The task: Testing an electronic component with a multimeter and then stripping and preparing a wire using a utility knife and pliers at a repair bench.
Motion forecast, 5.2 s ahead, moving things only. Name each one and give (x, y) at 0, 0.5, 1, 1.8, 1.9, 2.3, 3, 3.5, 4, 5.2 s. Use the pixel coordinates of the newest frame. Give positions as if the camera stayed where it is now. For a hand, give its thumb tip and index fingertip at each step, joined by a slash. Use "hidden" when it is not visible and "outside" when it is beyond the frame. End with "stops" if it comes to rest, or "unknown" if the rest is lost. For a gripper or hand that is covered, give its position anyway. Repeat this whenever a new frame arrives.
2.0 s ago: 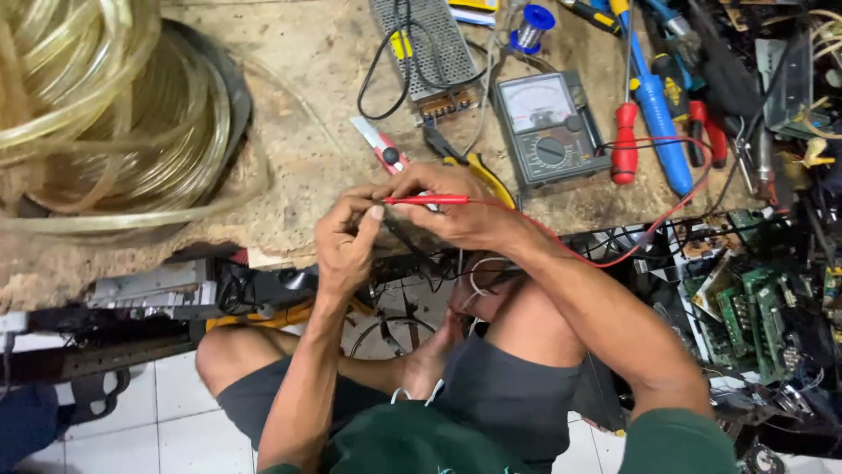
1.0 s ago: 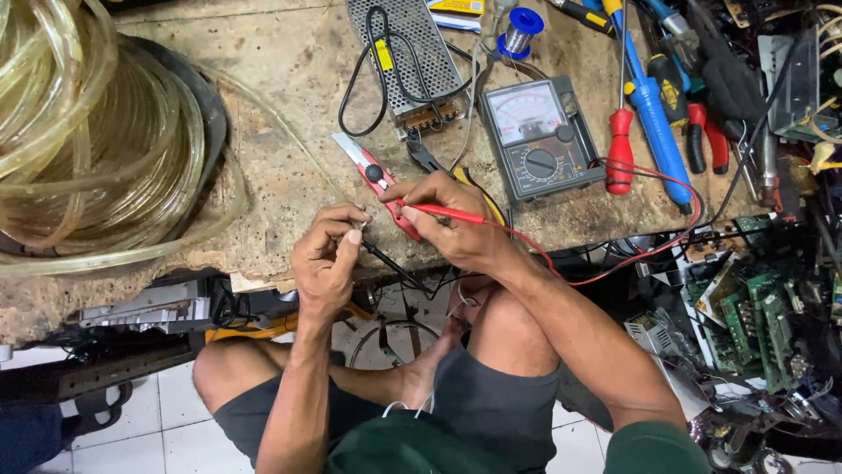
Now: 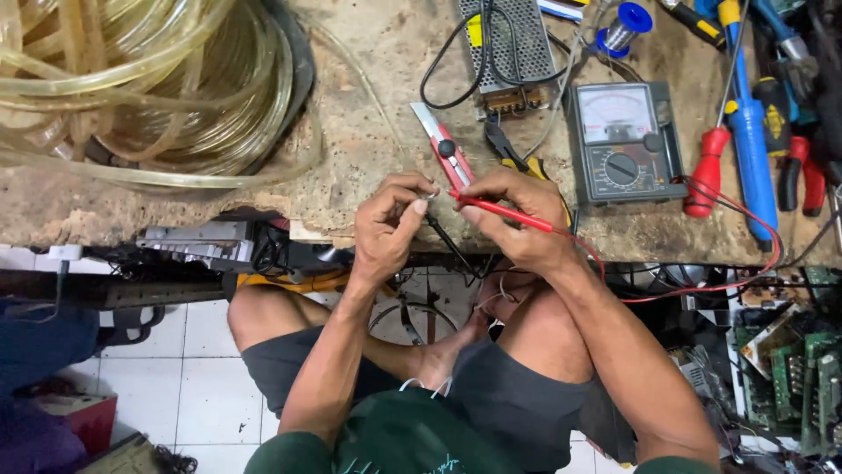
red multimeter probe: (505, 212) (485, 224) (482, 218) (489, 221) (487, 223) (484, 226) (483, 230) (483, 229) (476, 228) (483, 249)
black multimeter probe: (446, 240) (446, 243) (447, 241) (446, 245) (445, 244) (447, 242) (446, 243) (444, 242) (446, 244) (441, 221)
left hand: (424, 198)/(423, 212) (423, 200)/(422, 212) (425, 199)/(422, 212) (422, 199)/(420, 215) (421, 201)/(419, 215) (423, 200)/(421, 215) (422, 200)/(420, 216) (421, 200)/(421, 212) (421, 201)/(421, 213) (421, 203)/(419, 183)
right hand: (462, 205)/(463, 193) (447, 215)/(447, 206) (447, 209)/(445, 203) (453, 208)/(453, 202) (448, 211)/(449, 205) (450, 215)/(450, 211) (450, 216)/(448, 211) (449, 214)/(447, 208) (440, 215)/(441, 210) (445, 235)/(438, 224)

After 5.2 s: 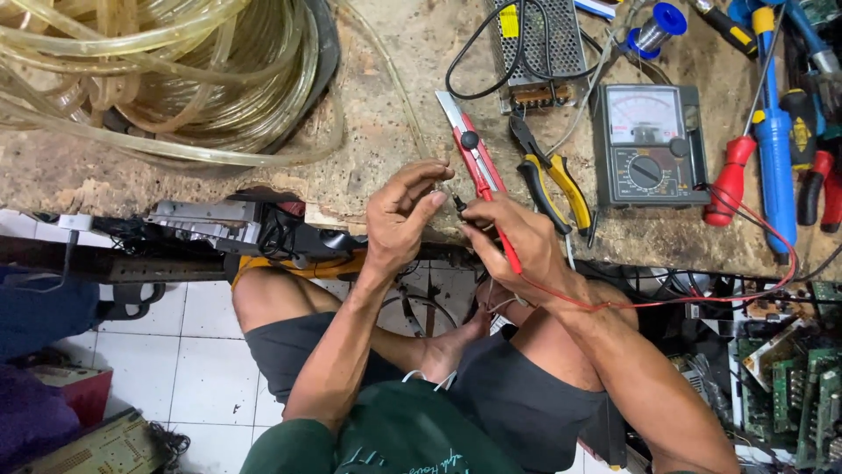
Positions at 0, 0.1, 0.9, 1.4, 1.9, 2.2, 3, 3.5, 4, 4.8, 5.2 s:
red multimeter probe: (505, 244) (503, 243) (491, 239) (499, 237) (510, 238) (511, 238) (521, 241) (506, 249) (503, 240) (523, 235) (507, 238)
black multimeter probe: (464, 212) (461, 209) (454, 210) (458, 209) (466, 209) (466, 215) (475, 218) (469, 209) (474, 212) (483, 217) (471, 214)
clear yellowish rope light tube: (435, 184) (435, 185) (435, 184) (441, 186) (446, 187) (446, 191) stops
left hand: (444, 193)/(443, 173) (445, 193)/(444, 173) (445, 192)/(442, 180) (444, 200)/(450, 173) (447, 196)/(457, 175) (446, 200)/(462, 176) (447, 200)/(463, 188) stops
right hand: (466, 227)/(461, 215) (462, 226)/(457, 213) (455, 223)/(450, 213) (459, 222)/(453, 210) (470, 224)/(467, 210) (470, 224)/(465, 212) (487, 224)/(478, 187) (474, 236)/(473, 226) (473, 224)/(469, 212) (490, 219)/(478, 190) (469, 217)/(467, 203)

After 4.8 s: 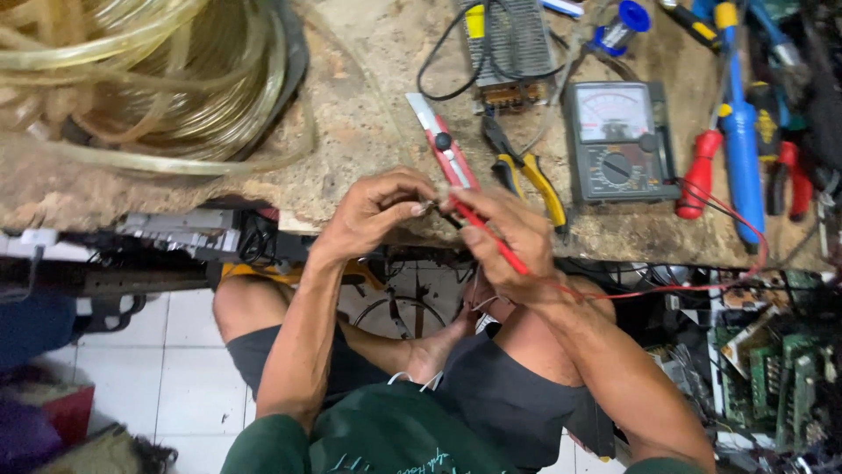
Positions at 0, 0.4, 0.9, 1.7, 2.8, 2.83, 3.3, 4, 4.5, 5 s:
red multimeter probe: (492, 237) (465, 242) (454, 244) (448, 252) (471, 252) (471, 252) (478, 234) (453, 225) (467, 215) (444, 216)
black multimeter probe: (453, 220) (442, 217) hidden hidden hidden hidden (446, 219) (444, 196) (455, 185) (439, 183)
left hand: (425, 207)/(435, 198) (422, 205)/(436, 195) (419, 205)/(435, 194) (419, 206)/(434, 194) (421, 205)/(434, 196) (421, 205)/(435, 196) (423, 205)/(433, 196) (418, 206)/(421, 152) (444, 200)/(438, 194) (431, 199)/(440, 196)
right hand: (459, 222)/(447, 193) (440, 220)/(437, 206) (427, 220)/(424, 210) (428, 224)/(418, 220) (430, 224)/(423, 222) (430, 224)/(423, 221) (450, 210)/(447, 188) (433, 204)/(441, 175) (431, 192)/(451, 164) (418, 191)/(435, 165)

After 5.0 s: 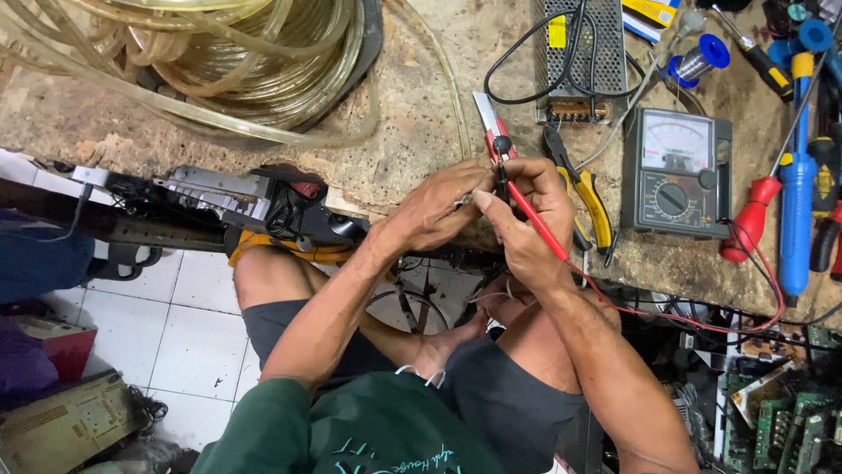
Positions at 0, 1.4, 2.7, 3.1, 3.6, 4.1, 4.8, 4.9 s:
red multimeter probe: (537, 221) (558, 211) (483, 339) stops
black multimeter probe: (503, 187) (524, 174) (478, 380) hidden hidden hidden hidden hidden
yellow and black cutting pliers: (574, 180) (574, 180) (574, 180) (574, 180) (571, 178) (601, 202) (588, 213) (592, 214)
clear yellowish rope light tube: (464, 199) (476, 181) (459, 170) (458, 171) (472, 189) stops
left hand: (485, 201)/(493, 200) (468, 183)/(480, 200) (452, 185)/(468, 193) (453, 182)/(477, 180) (469, 200)/(491, 196) stops
right hand: (480, 191)/(501, 168) (500, 178)/(525, 159) (472, 386)/(490, 387) (566, 252)/(579, 249) (554, 206)/(581, 209) (568, 213)/(582, 221) (592, 230)/(560, 240) (596, 238)/(571, 249)

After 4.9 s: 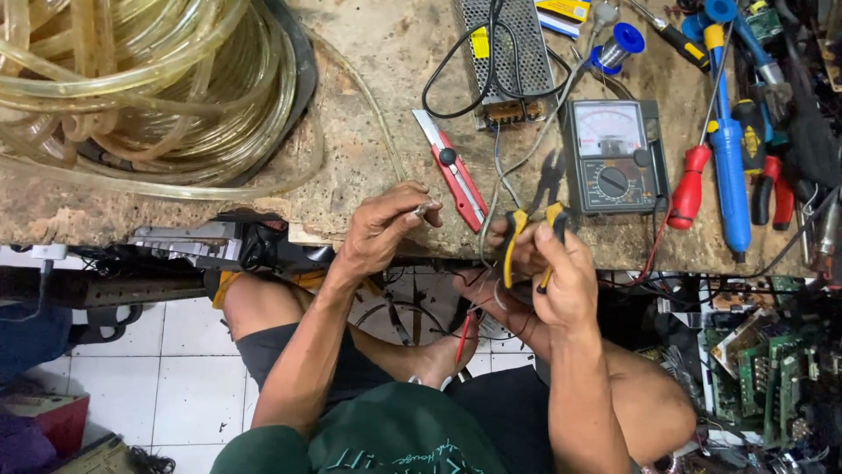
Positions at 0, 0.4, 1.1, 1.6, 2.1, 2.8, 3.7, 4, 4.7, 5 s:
yellow and black cutting pliers: (537, 213) (593, 192) (611, 214) (656, 220) (614, 213) (454, 241) (419, 244) (422, 243) (410, 240) (400, 238)
clear yellowish rope light tube: (422, 207) (423, 210) (424, 211) (420, 207) (414, 204) (392, 195) (391, 201) (394, 199) (387, 191) (385, 189)
left hand: (418, 217)/(438, 209) (420, 218)/(440, 211) (423, 218)/(441, 213) (416, 215)/(436, 205) (411, 212)/(430, 196) (385, 199)/(415, 211) (379, 200)/(406, 215) (380, 202)/(407, 217) (376, 198)/(402, 215) (377, 203)/(400, 217)
right hand: (546, 234)/(526, 249) (570, 192)/(595, 199) (598, 206)/(613, 206) (668, 233)/(659, 224) (606, 204)/(625, 200) (440, 266)/(458, 266) (411, 267)/(430, 255) (406, 265)/(430, 260) (393, 263)/(417, 263) (386, 259)/(409, 261)

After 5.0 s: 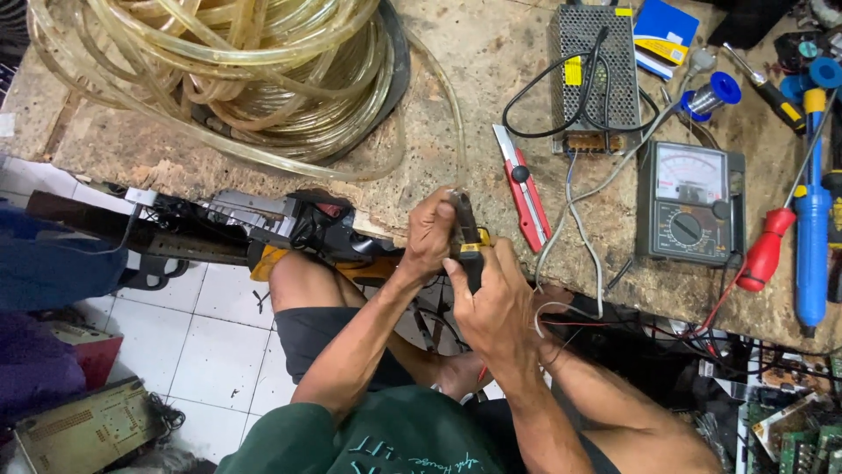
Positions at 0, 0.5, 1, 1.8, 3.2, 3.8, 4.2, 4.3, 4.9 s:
yellow and black cutting pliers: (471, 241) (471, 242) (471, 250) (473, 245) (597, 221) (609, 228) stops
clear yellowish rope light tube: (457, 192) (459, 195) (459, 197) (457, 199) (467, 201) (492, 216) (503, 232) stops
left hand: (448, 204)/(465, 222) (448, 204)/(461, 230) (438, 188)/(456, 230) (444, 202)/(454, 232) (454, 209)/(475, 232) (486, 223)/(505, 230) (496, 236)/(510, 233) stops
right hand: (449, 259)/(469, 265) (451, 261)/(471, 264) (446, 271)/(462, 289) (453, 268)/(479, 261) (571, 247)/(599, 249) (547, 245)/(549, 234) (499, 247)/(514, 238) (498, 244)/(514, 236) (495, 242)/(497, 242)

